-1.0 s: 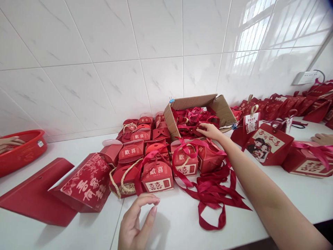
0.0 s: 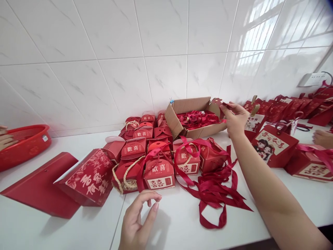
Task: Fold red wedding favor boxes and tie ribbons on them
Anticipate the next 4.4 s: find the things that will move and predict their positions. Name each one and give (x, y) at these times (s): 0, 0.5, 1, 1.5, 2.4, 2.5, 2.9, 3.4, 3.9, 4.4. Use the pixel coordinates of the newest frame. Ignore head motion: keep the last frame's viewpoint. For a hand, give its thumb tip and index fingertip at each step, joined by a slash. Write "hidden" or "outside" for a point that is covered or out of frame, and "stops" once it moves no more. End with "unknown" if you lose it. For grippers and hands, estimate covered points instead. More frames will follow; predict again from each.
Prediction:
red leather handle strap with flower tab: (225, 105) (174, 213) (170, 167) (110, 218) (110, 232) outside outside (106, 246) (95, 233) (115, 210)
thin red leather handle strap with gold stud: (217, 101) (162, 204) (168, 222) stops
left hand: (155, 204)/(157, 200) (137, 198)/(135, 193) (140, 198)/(140, 196) (114, 224)/(112, 222) (104, 246)/(99, 248) outside outside (105, 242)/(105, 235) (98, 227)/(101, 227) (107, 218)/(114, 219)
right hand: (220, 105)/(223, 105) (174, 204)/(175, 209) (156, 180)/(166, 175) (99, 247)/(129, 223) outside outside outside outside/(110, 222) (97, 232)/(101, 234) (123, 209)/(119, 218)

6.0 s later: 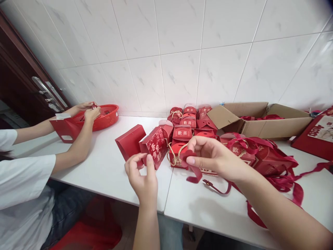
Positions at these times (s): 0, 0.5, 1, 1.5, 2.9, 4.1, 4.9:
red floral favor box with gold characters: (155, 146) (153, 149) (181, 176) (185, 179) (187, 181) (191, 187) (179, 182)
red leather handle strap with flower tab: (192, 165) (216, 139) hidden hidden (186, 164) (185, 177) (176, 165)
left hand: (151, 156)/(148, 156) (143, 146)/(137, 143) (160, 160)/(150, 154) (173, 161)/(174, 161) (188, 170)/(176, 165) (188, 178)/(186, 179) (162, 168)/(155, 173)
right hand: (186, 162)/(191, 155) (214, 143)/(222, 140) (192, 171)/(195, 167) (197, 167)/(197, 168) (184, 165)/(191, 165) (192, 188)/(198, 176) (196, 163)/(189, 157)

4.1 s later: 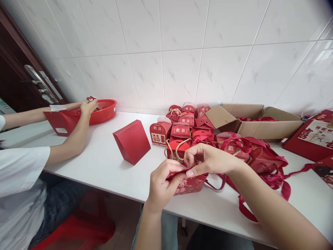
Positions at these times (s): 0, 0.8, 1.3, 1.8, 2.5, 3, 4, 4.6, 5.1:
red floral favor box with gold characters: (187, 180) (175, 174) (183, 179) (189, 181) (178, 182) (179, 182) (186, 183) (187, 182) (189, 183)
red leather handle strap with flower tab: (182, 171) (173, 160) (189, 151) (200, 160) (194, 169) (194, 168) (198, 175) (191, 167) (191, 167)
left hand: (185, 173)/(183, 173) (160, 162)/(152, 167) (176, 168)/(169, 170) (190, 183)/(189, 184) (184, 179)/(183, 181) (184, 179)/(182, 181) (184, 176)/(186, 176) (181, 169)/(181, 169) (183, 169)/(184, 167)
right hand: (188, 182)/(194, 170) (193, 158)/(187, 153) (204, 136)/(205, 140) (203, 147)/(194, 147) (188, 172)/(183, 175) (190, 168)/(183, 169) (201, 175)/(186, 176) (198, 169)/(183, 171) (197, 166)/(185, 173)

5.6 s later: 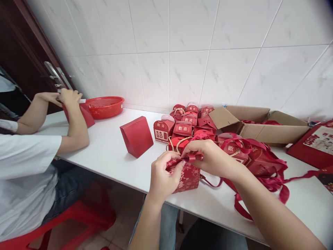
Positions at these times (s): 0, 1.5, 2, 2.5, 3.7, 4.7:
red leather handle strap with flower tab: (188, 159) (193, 156) (194, 157) stops
black phone with white cable: hidden hidden hidden (71, 223) outside (80, 233)
right hand: (194, 159)/(184, 162) (194, 162)/(191, 162) (195, 162)/(191, 163) (196, 163)/(193, 163) stops

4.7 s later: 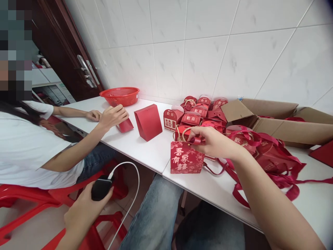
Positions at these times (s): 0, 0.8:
black phone with white cable: (101, 188) (105, 180)
left hand: (113, 186)/(98, 184) (116, 180)/(100, 177)

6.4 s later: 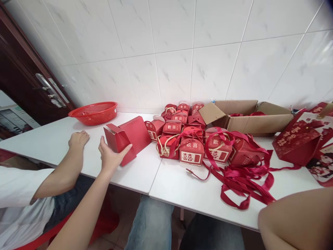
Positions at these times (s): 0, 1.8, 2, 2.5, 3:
thin red leather handle strap with gold stud: (200, 178) (190, 175) (185, 173) (179, 161) (178, 167)
plain red favor box: (120, 144) (158, 164) stops
left hand: (130, 145)/(102, 136) (152, 153)/(149, 153) (152, 155)/(150, 155) (149, 158)/(146, 155) (153, 157)/(151, 159)

